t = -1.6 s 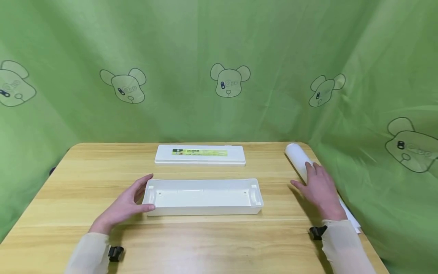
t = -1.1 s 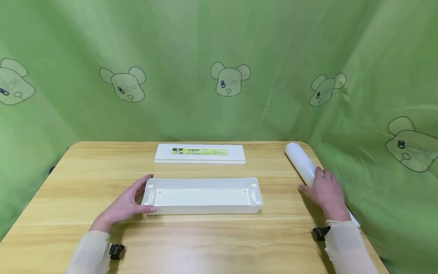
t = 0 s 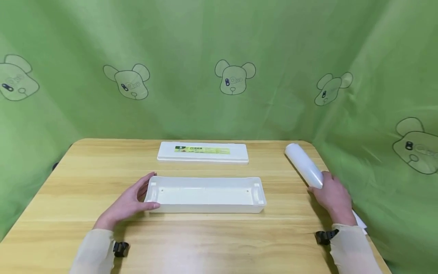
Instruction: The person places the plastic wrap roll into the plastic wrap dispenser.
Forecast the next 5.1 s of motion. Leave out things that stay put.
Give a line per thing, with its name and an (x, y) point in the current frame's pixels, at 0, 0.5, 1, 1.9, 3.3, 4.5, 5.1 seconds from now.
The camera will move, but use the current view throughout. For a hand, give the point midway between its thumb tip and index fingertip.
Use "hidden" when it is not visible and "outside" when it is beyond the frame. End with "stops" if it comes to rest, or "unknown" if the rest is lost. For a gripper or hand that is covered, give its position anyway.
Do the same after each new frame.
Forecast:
plastic wrap roll: (321, 183) (318, 181) (313, 176) (305, 173) (286, 169) (275, 166) (271, 168)
right hand: (325, 179) (321, 174) (314, 172) (307, 168) (291, 166) (280, 165) (276, 165)

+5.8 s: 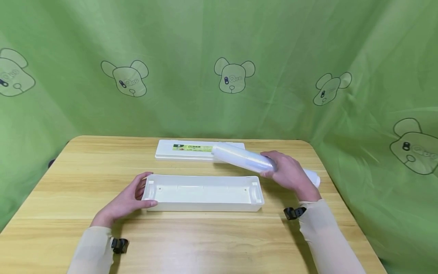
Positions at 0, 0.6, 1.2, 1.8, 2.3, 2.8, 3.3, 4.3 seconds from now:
plastic wrap roll: (265, 164) (263, 164) (257, 164) (251, 166) (248, 167) (244, 167) (241, 167) (233, 170)
right hand: (271, 163) (269, 163) (263, 163) (257, 164) (254, 165) (251, 165) (249, 165) (242, 168)

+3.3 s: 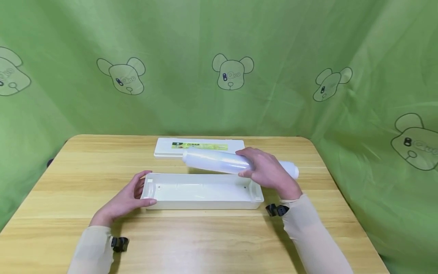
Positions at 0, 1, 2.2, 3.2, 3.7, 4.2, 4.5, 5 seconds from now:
plastic wrap roll: (240, 164) (232, 168) (225, 173) (218, 176) (212, 178) (206, 181) (204, 183) (203, 184)
right hand: (248, 163) (241, 166) (235, 172) (227, 175) (222, 176) (218, 179) (215, 181) (214, 183)

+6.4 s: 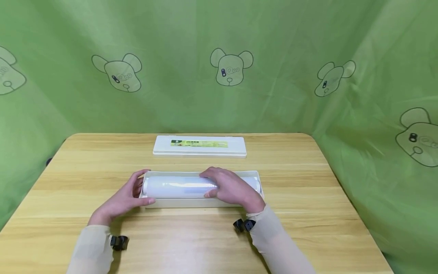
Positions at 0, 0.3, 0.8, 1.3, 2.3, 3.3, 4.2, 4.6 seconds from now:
right hand: (213, 185) (213, 185) (212, 186) (213, 186) (230, 161) (250, 145) stops

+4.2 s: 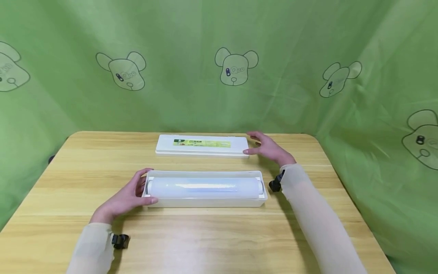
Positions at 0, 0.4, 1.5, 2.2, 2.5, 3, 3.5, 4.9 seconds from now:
right hand: (256, 143) (254, 142) (251, 147) (254, 148) (254, 150) (256, 150) (258, 150) (263, 151)

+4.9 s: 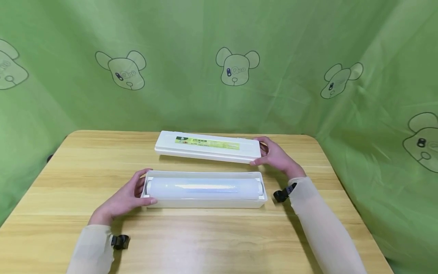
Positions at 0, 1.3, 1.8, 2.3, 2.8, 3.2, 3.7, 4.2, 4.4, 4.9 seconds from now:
white dispenser lid with green label: (208, 146) (209, 148) (209, 150) (206, 154) (207, 157) (206, 157) (206, 158) (206, 160) (206, 161) (205, 164)
left hand: (166, 183) (166, 183) (165, 183) (164, 158) (170, 156) (169, 157) (168, 158) (167, 159) (166, 160) (166, 163)
right hand: (263, 151) (268, 152) (269, 154) (267, 156) (268, 158) (267, 158) (268, 159) (269, 160) (268, 161) (268, 166)

